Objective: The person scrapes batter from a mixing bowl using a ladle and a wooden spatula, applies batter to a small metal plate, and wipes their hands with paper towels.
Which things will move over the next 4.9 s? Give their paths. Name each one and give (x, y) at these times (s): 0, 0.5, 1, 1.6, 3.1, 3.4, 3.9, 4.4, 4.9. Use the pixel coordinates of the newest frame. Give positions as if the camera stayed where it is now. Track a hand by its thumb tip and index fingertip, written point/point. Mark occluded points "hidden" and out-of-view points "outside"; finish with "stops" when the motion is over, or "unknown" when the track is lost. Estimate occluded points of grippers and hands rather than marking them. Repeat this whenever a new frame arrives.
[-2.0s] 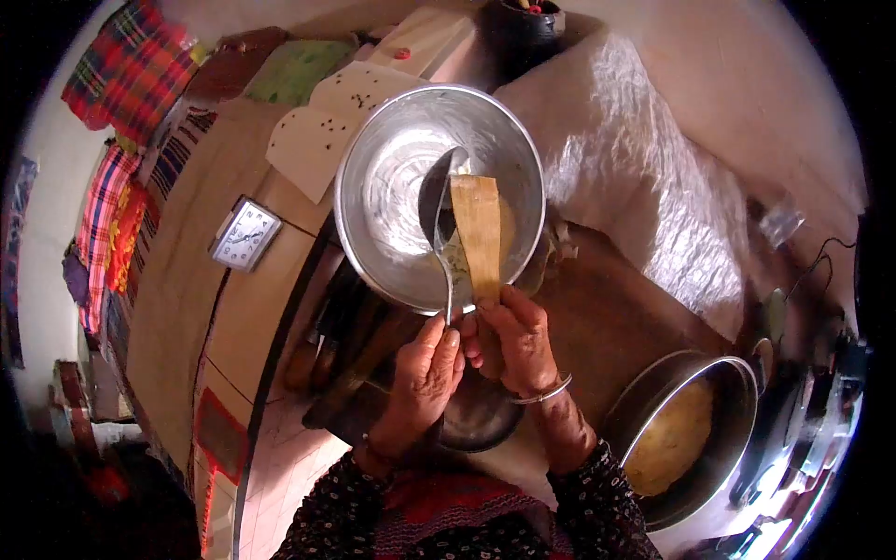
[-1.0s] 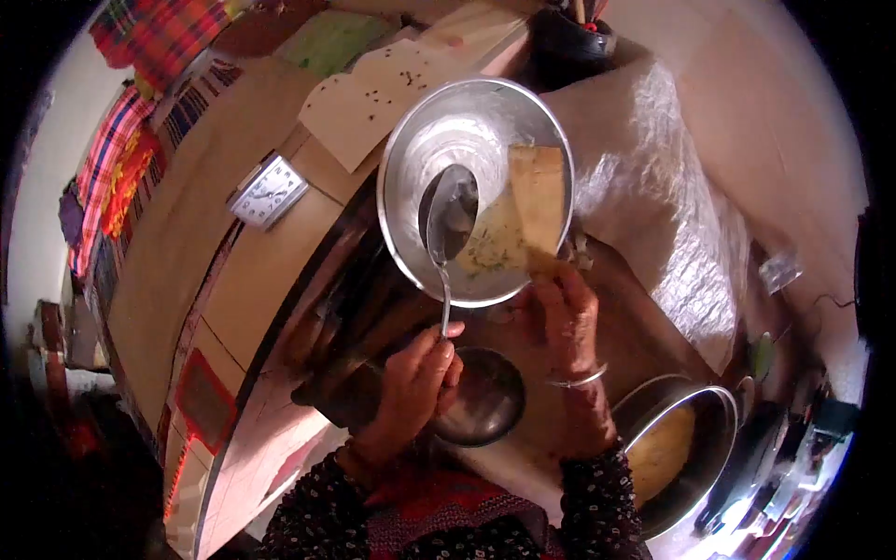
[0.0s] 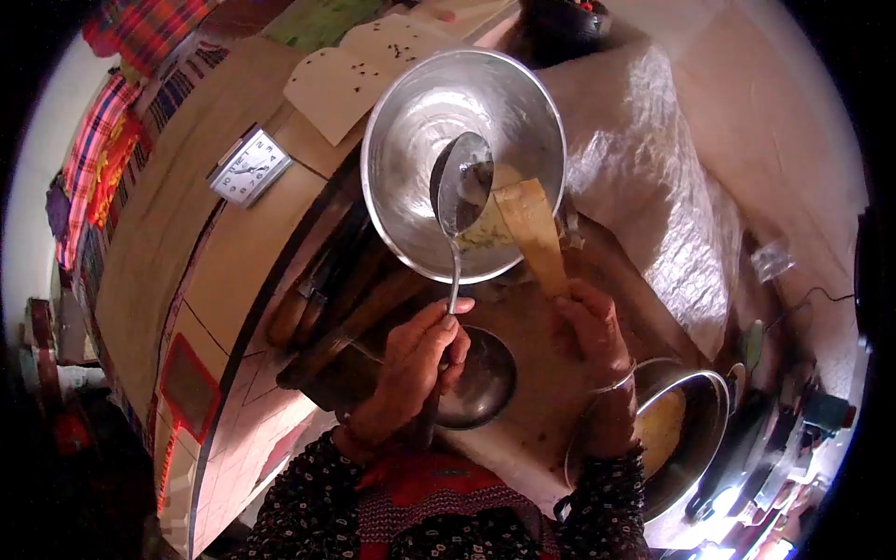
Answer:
metal ladle with dark handle: (456, 260) (475, 268) (528, 280) (535, 267) (513, 285) stops
wooden spatula: (538, 241) (569, 257) (618, 274) (551, 246) stops
small round metal plate: (469, 378) (469, 378) (469, 378) (469, 378) (462, 373) (469, 386) (472, 402) (480, 412) (477, 404)
left hand: (449, 318)/(469, 308) (472, 316)/(487, 303) (533, 290)/(544, 299) (555, 282)/(552, 281) (431, 403)/(432, 380) (427, 413)/(419, 362) (433, 409)/(406, 343) (441, 421)/(425, 354) (438, 405)/(427, 349)
right hand: (558, 299)/(554, 304) (572, 308)/(567, 312) (611, 327)/(609, 312) (576, 288)/(583, 270) (550, 386)/(536, 365) (525, 437)/(502, 402) (556, 414)/(528, 364) (538, 400)/(503, 357) (491, 451)/(469, 398)

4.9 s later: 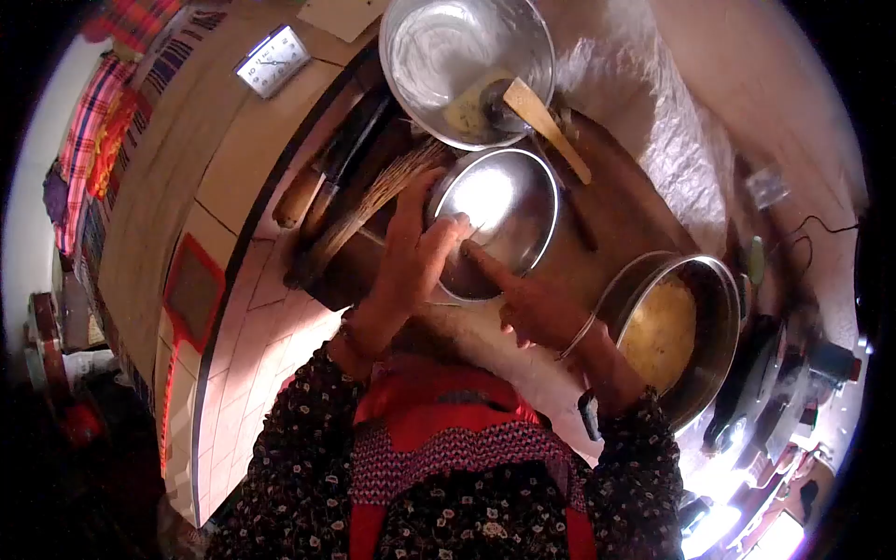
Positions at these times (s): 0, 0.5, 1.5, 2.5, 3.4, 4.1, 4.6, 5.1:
small round metal plate: (493, 224) (507, 223) (508, 213) (464, 233) (454, 256) (460, 247) (458, 237) (479, 224)
left hand: (455, 219)/(440, 175) (469, 220)/(457, 174) (472, 204)/(458, 169) (419, 210)/(421, 197) (417, 233)/(426, 226) (420, 224)/(431, 217) (426, 230)/(426, 212) (446, 224)/(434, 201)
right hand: (509, 311)/(483, 248) (553, 275)/(524, 206) (530, 269)/(540, 202) (541, 170)/(545, 112) (518, 115)/(506, 81) (531, 124)/(526, 92) (559, 160)/(573, 123) (560, 288)/(568, 257)

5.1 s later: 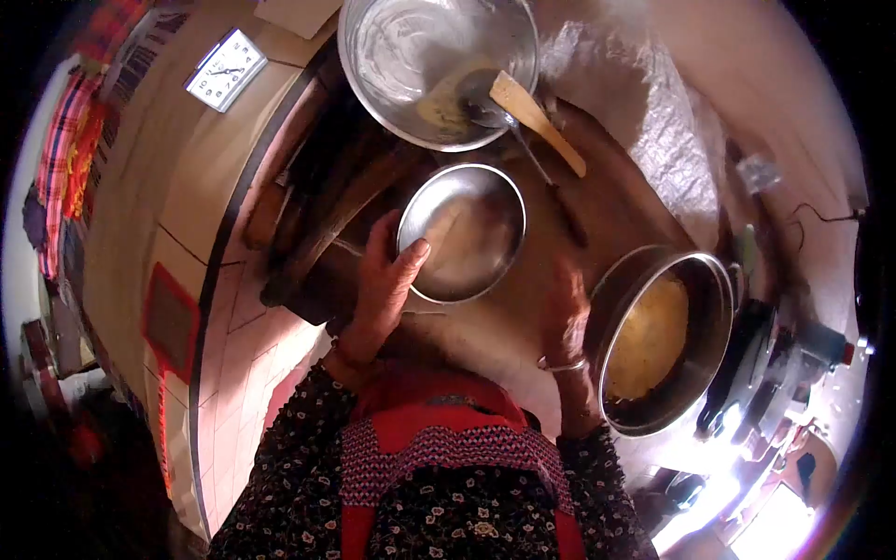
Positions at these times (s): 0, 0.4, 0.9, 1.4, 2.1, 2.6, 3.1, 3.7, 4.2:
small round metal plate: (461, 232) (489, 253) (511, 297) (527, 360) (520, 430) (514, 414) (607, 480) (644, 471) (673, 463)
left hand: (424, 241)/(410, 211) (451, 268)/(426, 215) (470, 304)/(448, 254) (486, 385)/(477, 343) (481, 450)/(477, 397) (461, 435)/(469, 395) (600, 511)/(601, 473) (652, 471)/(646, 449) (687, 460)/(678, 443)
right hand: (549, 295)/(557, 263) (528, 333)/(539, 299) (472, 376)/(473, 310) (537, 430)/(544, 386) (509, 458)/(510, 428) (545, 497)/(550, 483) (626, 482)/(634, 469) (671, 424)/(688, 413) (663, 444)/(679, 435)

